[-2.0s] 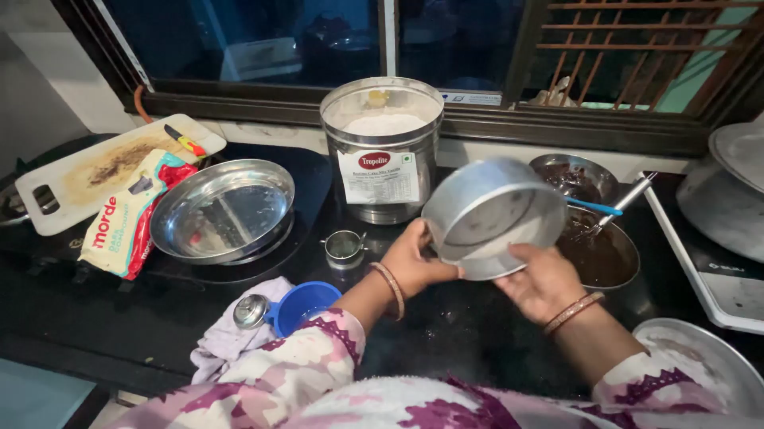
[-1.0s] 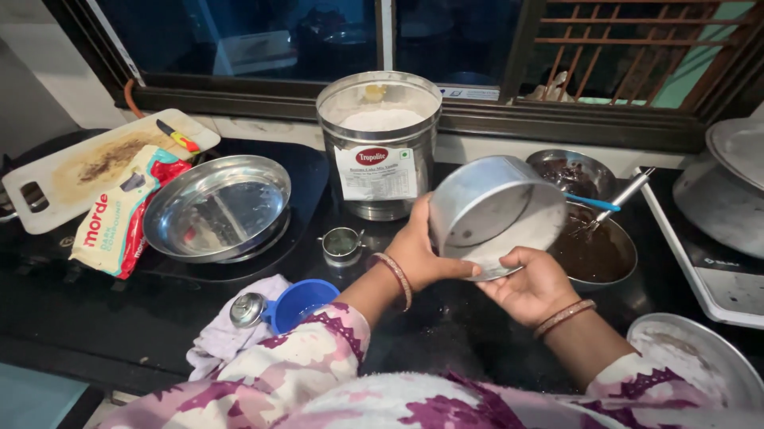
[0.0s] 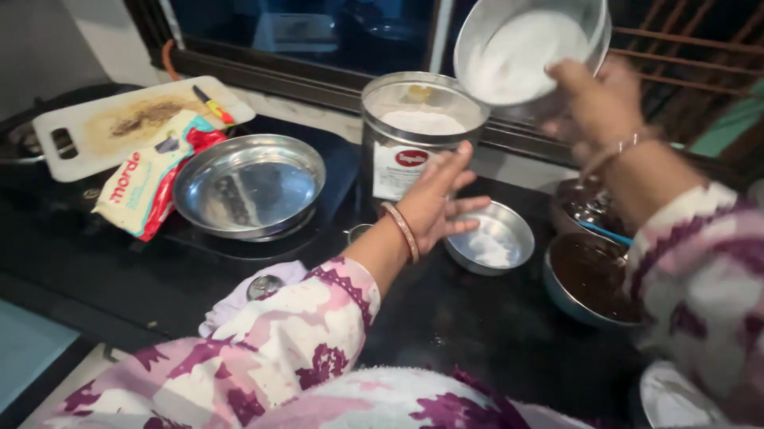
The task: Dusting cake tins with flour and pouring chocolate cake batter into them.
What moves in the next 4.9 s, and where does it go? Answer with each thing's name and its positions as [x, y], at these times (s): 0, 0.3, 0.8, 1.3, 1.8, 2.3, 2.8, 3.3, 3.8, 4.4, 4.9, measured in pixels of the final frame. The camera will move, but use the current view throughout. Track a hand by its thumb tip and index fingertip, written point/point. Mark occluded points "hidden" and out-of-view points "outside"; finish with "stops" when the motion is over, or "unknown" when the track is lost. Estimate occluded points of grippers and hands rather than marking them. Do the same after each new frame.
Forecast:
deep round aluminium cake tin: [531, 52] [449, 36] [429, 65] [439, 72] [436, 71] [441, 58] [532, 49] [547, 320] [547, 385] [544, 372] [512, 318]
shallow round aluminium cake tin: [489, 237] [489, 237] [489, 237] [489, 237] [489, 237] [489, 237] [489, 237] [489, 237] [489, 237] [498, 252] [493, 243]
left hand: [464, 147]/[458, 150] [457, 186]/[460, 191] [437, 168]/[444, 177] [441, 187]/[449, 195] [436, 180]/[442, 190] [436, 181]/[441, 191] [448, 190]/[453, 202] [479, 268]/[487, 296] [483, 269]/[470, 284] [468, 268]/[470, 274] [458, 262]/[459, 269]
right hand: [551, 66]/[553, 66] [481, 71]/[496, 7] [466, 100]/[470, 48] [481, 111]/[478, 53] [474, 109]/[474, 52] [480, 96]/[484, 34] [578, 74]/[594, 71] [592, 357]/[581, 355] [581, 418]/[561, 428] [578, 404]/[560, 416] [524, 336]/[515, 343]

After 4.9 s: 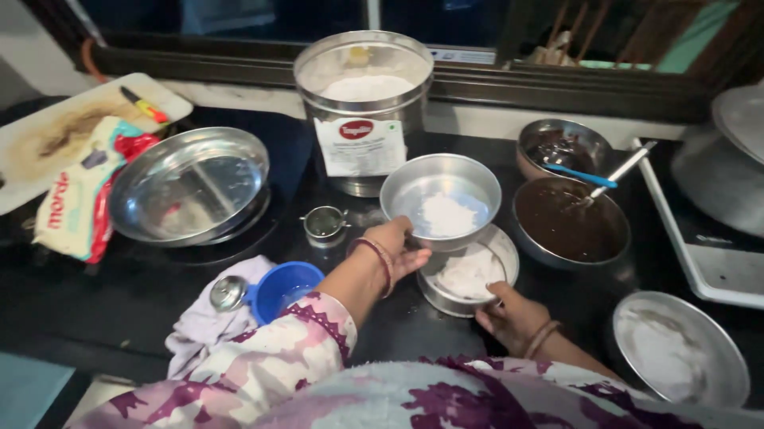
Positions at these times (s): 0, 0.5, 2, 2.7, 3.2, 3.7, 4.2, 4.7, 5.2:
deep round aluminium cake tin: [470, 273] [480, 193] [441, 291] stops
shallow round aluminium cake tin: [441, 201] [436, 210] [468, 246] [456, 260] [453, 260] [459, 254] [454, 254] [452, 248] [417, 227]
left hand: [411, 226]/[416, 233] [403, 236]/[403, 240] [454, 278]/[424, 247] [434, 288]/[434, 261] [428, 290]/[409, 251] [392, 245]/[385, 246] [372, 252]/[410, 252] [376, 255]/[400, 259] [407, 270]/[449, 283]
right hand: [490, 287]/[485, 295] [476, 227]/[472, 228] [491, 286]/[475, 290] [487, 293]/[485, 296] [475, 293]/[460, 305] [484, 296]/[485, 278] [492, 289]/[489, 267] [513, 265]/[515, 228] [470, 268]/[498, 220]

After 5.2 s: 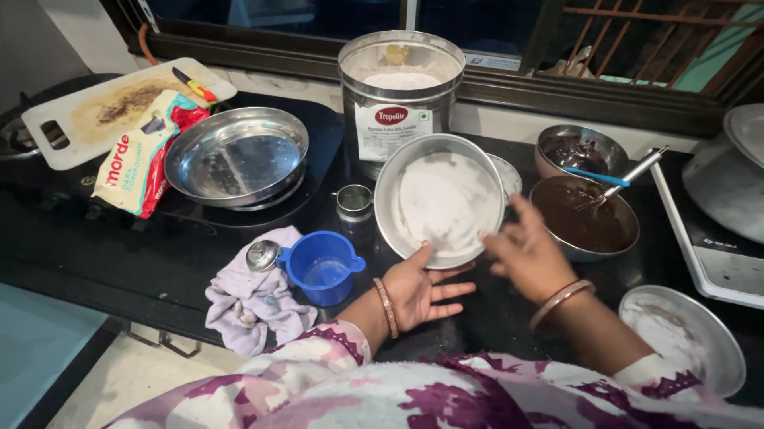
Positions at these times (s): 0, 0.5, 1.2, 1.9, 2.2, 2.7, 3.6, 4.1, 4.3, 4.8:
shallow round aluminium cake tin: [439, 200] [478, 228] [510, 214] [482, 214] [475, 213] [489, 193] [506, 186] [456, 173] [448, 164] [500, 171]
left hand: [427, 240]/[464, 256] [449, 244]/[433, 228] [480, 266]/[465, 211] [471, 262]/[445, 207] [436, 245]/[430, 205] [449, 252]/[441, 214] [473, 258]/[462, 211] [448, 238]/[457, 219] [449, 230]/[464, 215] [466, 237]/[446, 197]
right hand: [487, 238]/[514, 198] [539, 225]/[543, 177] [523, 245]/[526, 229] [496, 267]/[491, 256] [510, 243]/[511, 228] [515, 230]/[505, 222] [521, 229]/[516, 212] [542, 179]/[542, 146] [540, 166]/[519, 135] [557, 186]/[566, 160]

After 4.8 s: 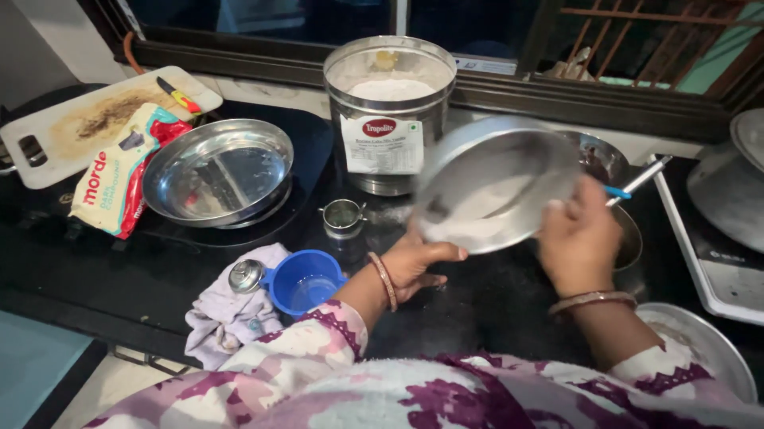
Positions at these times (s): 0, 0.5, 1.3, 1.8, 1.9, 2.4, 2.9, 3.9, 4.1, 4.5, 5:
shallow round aluminium cake tin: [497, 186] [496, 195] [493, 188] [498, 177] [510, 183] [492, 203] [503, 208] [490, 205] [503, 199] [502, 195] [478, 195]
left hand: [461, 255]/[442, 211] [475, 268]/[460, 227] [466, 255]/[462, 216] [469, 248]/[450, 194] [475, 254]/[455, 193] [465, 262]/[452, 204] [472, 263]/[448, 207] [469, 264]/[443, 194] [471, 274]/[453, 208] [464, 257]/[448, 210] [458, 241]/[440, 203]
right hand: [556, 203]/[565, 176] [551, 213]/[559, 192] [511, 230]/[514, 215] [594, 169]/[571, 176] [604, 157]/[552, 146] [521, 232]/[524, 209] [519, 239]/[514, 222] [509, 241]/[503, 231] [500, 239]/[486, 234] [505, 236]/[501, 223] [492, 239]/[473, 235]

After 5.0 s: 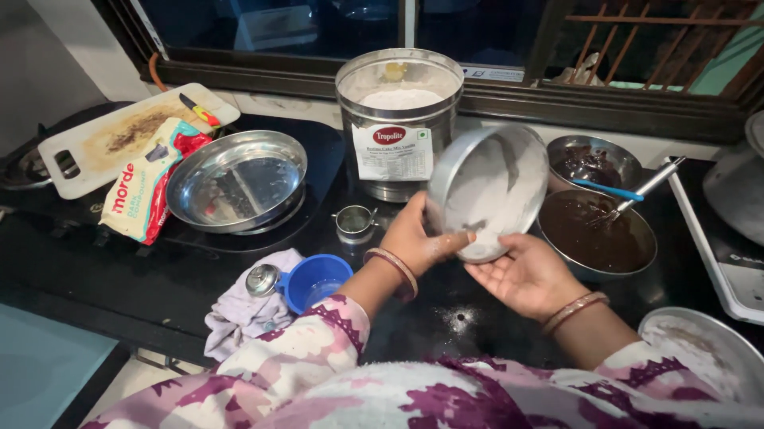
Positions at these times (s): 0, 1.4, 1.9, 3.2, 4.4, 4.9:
shallow round aluminium cake tin: [488, 194] outside [408, 19] [505, 295] [455, 233] [455, 233]
left hand: [469, 239]/[450, 203] [384, 155]/[398, 168] [388, 162]/[402, 177] [461, 244]/[468, 259] [378, 229]/[371, 215] [227, 227]/[237, 210]
right hand: [503, 238]/[485, 235] [457, 4]/outside [455, 2]/outside [544, 329]/[541, 330] [406, 203]/[408, 218] [314, 197]/[315, 198]

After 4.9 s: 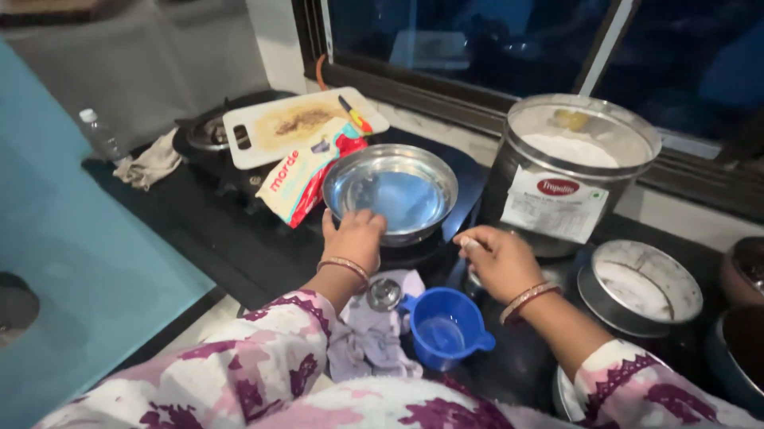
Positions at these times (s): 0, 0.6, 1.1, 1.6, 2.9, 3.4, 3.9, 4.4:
large steel canister lid: [390, 193] [501, 52] [598, 132] [607, 135] [606, 152] [596, 154] stops
left hand: [367, 240]/[381, 226] [479, 88]/[447, 77] [542, 105]/[535, 121] [565, 108]/[540, 139] [555, 140]/[520, 153] [615, 291]/[615, 307] [636, 414]/[623, 385] [528, 400]/[514, 384]
right hand: [464, 242]/[460, 242] [550, 138]/[566, 122] [670, 136]/[659, 154] [677, 129]/[681, 152] [670, 155]/[688, 175] [662, 304]/[649, 309] outside/[691, 408] [591, 415]/[588, 403]

